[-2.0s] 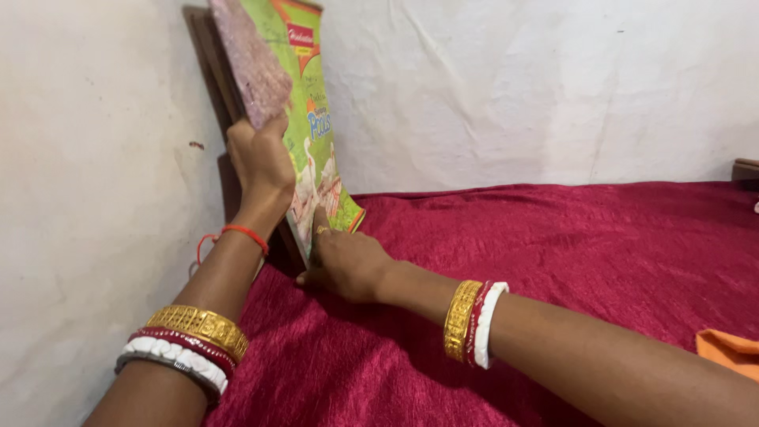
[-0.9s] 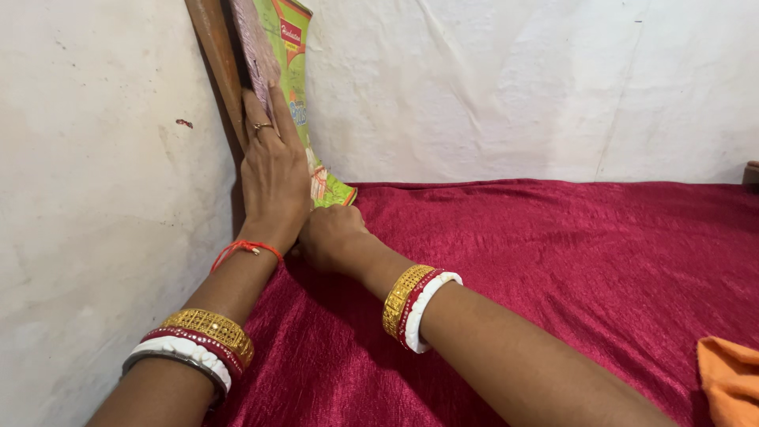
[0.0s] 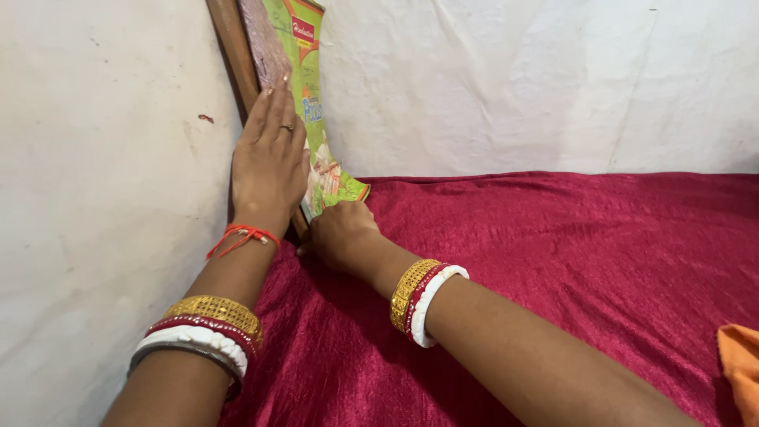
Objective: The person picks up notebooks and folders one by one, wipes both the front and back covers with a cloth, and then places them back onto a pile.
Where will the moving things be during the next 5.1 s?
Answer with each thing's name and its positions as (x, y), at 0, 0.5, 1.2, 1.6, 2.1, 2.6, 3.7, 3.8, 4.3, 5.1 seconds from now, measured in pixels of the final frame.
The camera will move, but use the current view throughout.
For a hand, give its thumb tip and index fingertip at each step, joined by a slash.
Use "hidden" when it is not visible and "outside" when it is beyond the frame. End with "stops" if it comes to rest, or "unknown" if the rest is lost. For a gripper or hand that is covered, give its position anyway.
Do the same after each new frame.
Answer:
green notebook with swan cover: (301, 109) (289, 107) (350, 197) stops
left hand: (310, 149)/(291, 107) (306, 172)/(300, 145) (500, 214)/(489, 205) outside/(757, 221) outside outside outside outside outside outside
right hand: (298, 257)/(329, 242) (306, 256)/(332, 246) (567, 232)/(555, 210) outside outside outside outside outside outside outside

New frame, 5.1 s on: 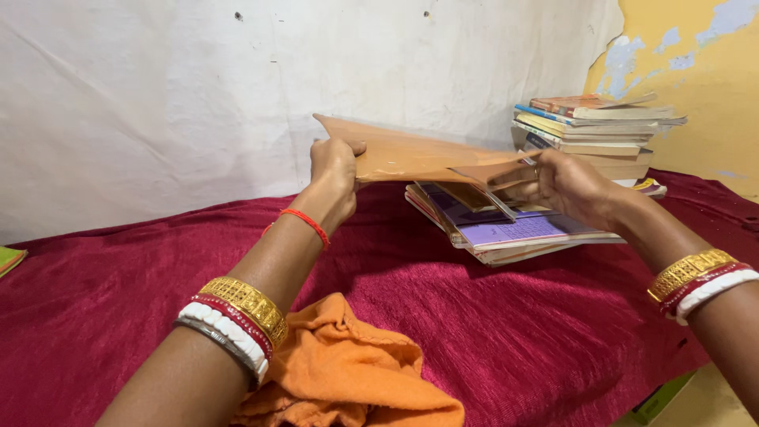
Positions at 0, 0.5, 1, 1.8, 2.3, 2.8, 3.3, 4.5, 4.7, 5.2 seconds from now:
brown-covered My Knowledge Hunt book: (427, 158) (420, 146) (336, 132) (247, 144) (156, 117) (250, 180) (110, 174) hidden hidden hidden
orange cloth: (350, 374) (350, 374) (350, 374) (350, 374) (350, 374) (350, 374) (350, 374) (312, 239) outside outside
left hand: (358, 141)/(360, 141) (371, 111)/(382, 110) (292, 89)/(304, 84) (160, 139)/(225, 185) outside/(116, 130) (163, 187)/(187, 186) (73, 160)/(53, 119) outside outside outside/(297, 378)
right hand: (539, 157)/(509, 171) (493, 158)/(474, 183) (431, 152)/(418, 180) (336, 96)/(333, 79) (337, 96)/(334, 91) (349, 94)/(359, 103) (338, 240)/(333, 234) unknown

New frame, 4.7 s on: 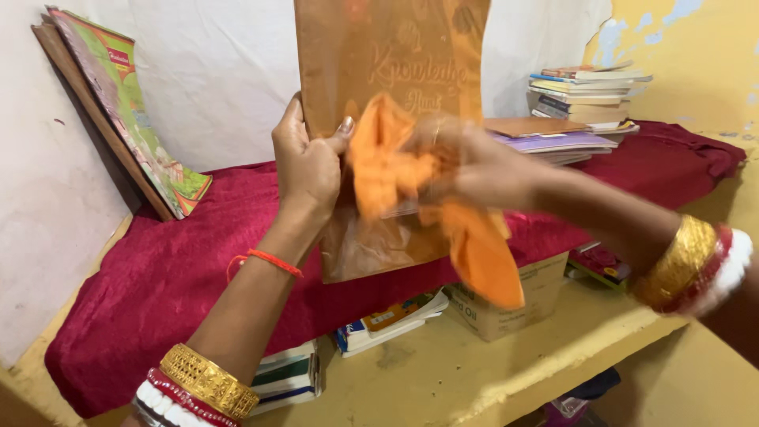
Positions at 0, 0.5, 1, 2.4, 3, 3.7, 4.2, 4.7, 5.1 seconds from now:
brown-covered My Knowledge Hunt book: (394, 119) (527, 149) (589, 179) (559, 193) (559, 190) (575, 207) (624, 162) (602, 243) (568, 195)
orange cloth: (421, 184) (565, 186) (658, 207) (639, 118) (638, 145) (661, 350) (693, 126) (642, 207) (622, 327)
left hand: (350, 121)/(340, 92) (483, 158)/(474, 127) (541, 189)/(530, 155) (511, 204)/(503, 176) (508, 202)/(500, 173) (494, 208)/(483, 190) (667, 186)/(572, 152) (579, 186)/(582, 180) (548, 207)/(555, 183)
right hand: (435, 198)/(412, 155) (587, 206)/(562, 170) (695, 224)/(674, 204) (675, 128)/(652, 93) (660, 183)/(640, 152) (695, 164)/(628, 177) (670, 159)/(652, 143) (637, 198)/(634, 169) (607, 305)/(582, 269)

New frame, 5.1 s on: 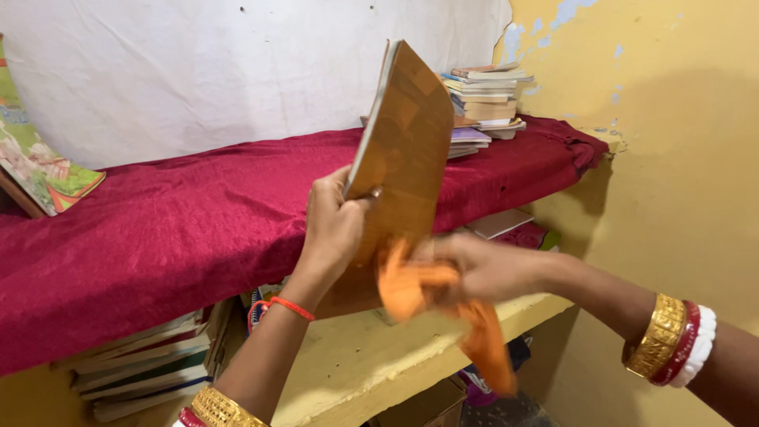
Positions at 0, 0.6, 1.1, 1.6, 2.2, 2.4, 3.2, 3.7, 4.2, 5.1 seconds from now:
brown-covered My Knowledge Hunt book: (397, 178) (379, 202) (375, 199) (379, 202) (386, 211) (390, 215) (385, 212) (382, 212) (387, 207) (390, 211)
orange cloth: (445, 299) (461, 355) (512, 349) (511, 315) (515, 340) (448, 117) (459, 351) (486, 342) (515, 308) (501, 236)
left hand: (378, 191)/(387, 167) (350, 187)/(356, 179) (342, 186)/(348, 177) (344, 193)/(351, 183) (353, 201)/(359, 190) (357, 202)/(363, 193) (347, 201)/(353, 191) (348, 202)/(353, 193) (349, 199)/(356, 191) (329, 199)/(333, 195)
right hand: (433, 280)/(417, 248) (450, 307)/(425, 304) (492, 304)/(459, 287) (500, 290)/(481, 278) (494, 296)/(473, 282) (465, 141)/(452, 125) (447, 288)/(416, 282) (481, 299)/(463, 301) (504, 279)/(490, 275) (504, 185)/(478, 192)

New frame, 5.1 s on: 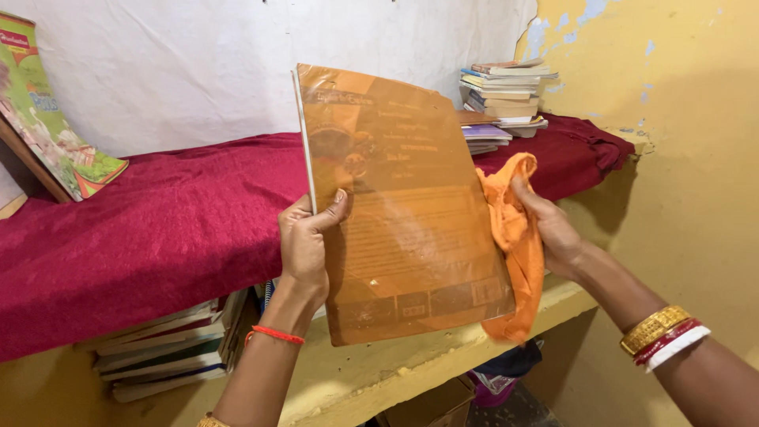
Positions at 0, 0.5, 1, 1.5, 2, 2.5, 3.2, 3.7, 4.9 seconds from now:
brown-covered My Knowledge Hunt book: (403, 208) (433, 180) (387, 156) (429, 237) (412, 230) (421, 232) (425, 237) (434, 237) (424, 232)
orange cloth: (516, 237) (540, 139) (440, 187) (439, 196) (494, 285) (444, 240) (476, 339) (495, 352) (503, 179)
left hand: (343, 194)/(348, 189) (373, 204)/(344, 176) (421, 165)/(415, 159) (390, 197)/(404, 199) (382, 203)/(394, 202) (379, 205)/(392, 211) (374, 213)/(389, 221) (382, 216)/(395, 225) (372, 210)/(386, 219)
right hand: (521, 185)/(493, 191) (492, 167)/(495, 161) (425, 221)/(426, 202) (450, 212)/(444, 190) (486, 276)/(482, 259) (455, 248)/(446, 223) (473, 299)/(456, 292) (484, 315)/(459, 302) (523, 190)/(516, 172)

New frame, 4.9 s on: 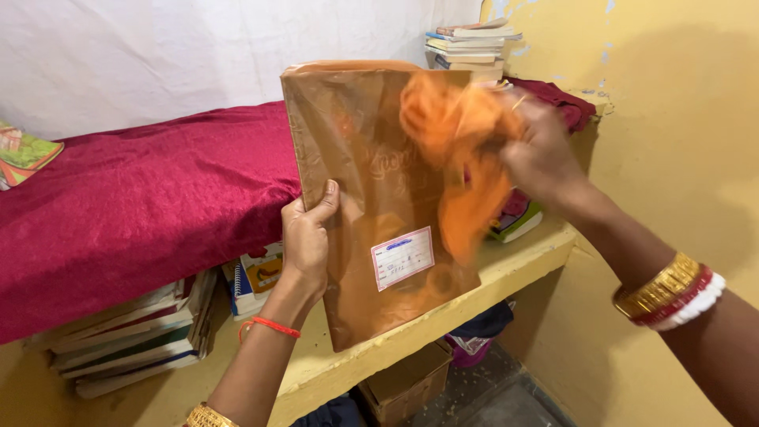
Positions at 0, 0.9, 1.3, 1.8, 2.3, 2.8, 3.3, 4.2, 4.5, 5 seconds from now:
brown-covered My Knowledge Hunt book: (385, 202) (380, 198) (382, 204) (386, 208) (382, 210) (385, 210) (384, 215) (411, 220) (432, 215) (367, 172)
orange cloth: (463, 142) (422, 363) (399, 204) (420, 154) (439, 158) (480, 103) (495, 119) (533, 252) (530, 159) (427, 155)
left hand: (330, 181)/(346, 190) (323, 183)/(339, 186) (326, 187)/(340, 190) (332, 189)/(348, 193) (332, 191)/(347, 192) (332, 191)/(348, 194) (329, 196)/(345, 198) (335, 195)/(344, 193) (366, 211)/(334, 191) (423, 171)/(439, 158)
right hand: (482, 152)/(476, 134) (416, 332)/(399, 322) (419, 201)/(401, 191) (438, 176)/(415, 143) (456, 176)/(442, 154) (503, 125)/(484, 91) (510, 135)/(496, 111) (511, 176)/(478, 192) (488, 184)/(486, 183) (430, 206)/(437, 177)

